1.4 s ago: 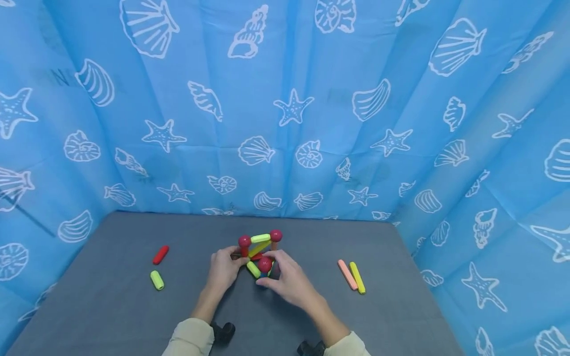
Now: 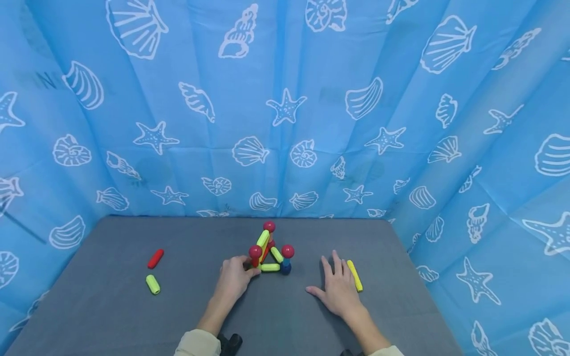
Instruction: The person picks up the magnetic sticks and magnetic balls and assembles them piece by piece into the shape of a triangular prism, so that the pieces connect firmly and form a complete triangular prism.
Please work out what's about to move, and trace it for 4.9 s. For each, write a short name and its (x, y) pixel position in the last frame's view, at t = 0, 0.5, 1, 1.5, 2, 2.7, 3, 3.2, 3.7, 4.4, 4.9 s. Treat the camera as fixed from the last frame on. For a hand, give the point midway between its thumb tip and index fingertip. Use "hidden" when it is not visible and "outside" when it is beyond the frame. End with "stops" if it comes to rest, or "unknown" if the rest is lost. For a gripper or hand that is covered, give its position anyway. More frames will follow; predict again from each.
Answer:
long pink magnetic stick: (327, 271) (317, 269) (286, 229) (270, 253) (268, 255) (273, 260) stops
short lime green magnetic stick: (152, 285) (152, 285) (152, 285) (152, 285) (152, 285) (152, 285) (152, 285) (152, 285) (152, 283) (248, 240) (274, 249)
left hand: (263, 267) (263, 267) (263, 267) (263, 267) (262, 268) (264, 268) (263, 268) (246, 263) (162, 275) (257, 240) (284, 251)
right hand: (320, 274) (321, 266) (289, 229) (272, 255) (268, 256) (285, 261) (284, 267) stops

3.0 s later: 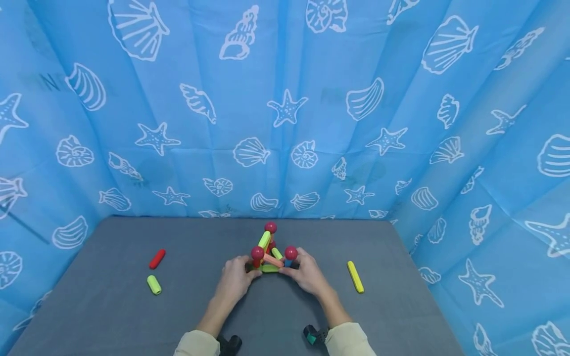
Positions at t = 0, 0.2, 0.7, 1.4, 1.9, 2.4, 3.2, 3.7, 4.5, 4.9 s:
red magnetic ball: (290, 253) (290, 253) (290, 253) (290, 253) (290, 253) (290, 253) (271, 268) (257, 257) stops
short lime green magnetic stick: (154, 285) (154, 285) (154, 284) (249, 241) (275, 249) (277, 254) (264, 253) (260, 242) stops
long yellow magnetic stick: (355, 277) (355, 277) (355, 277) (355, 277) (355, 277) (355, 277) (355, 277) (355, 277) (345, 269) (315, 237)
left hand: (263, 269) (247, 264) (163, 275) (258, 241) (285, 252) (285, 254) (268, 269) (265, 269) stops
right hand: (285, 268) (285, 268) (285, 269) (286, 269) (286, 268) (286, 268) (292, 260) (300, 261) (350, 267) (318, 237)

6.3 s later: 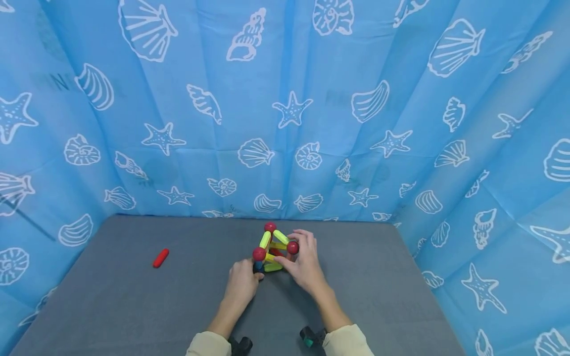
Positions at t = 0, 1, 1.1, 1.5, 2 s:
short red magnetic stick: (160, 258) (163, 255) (161, 256) (184, 244) (272, 243)
left hand: (267, 271) (172, 252) (168, 256) (190, 246) (278, 243)
right hand: (285, 250) (290, 268) stops

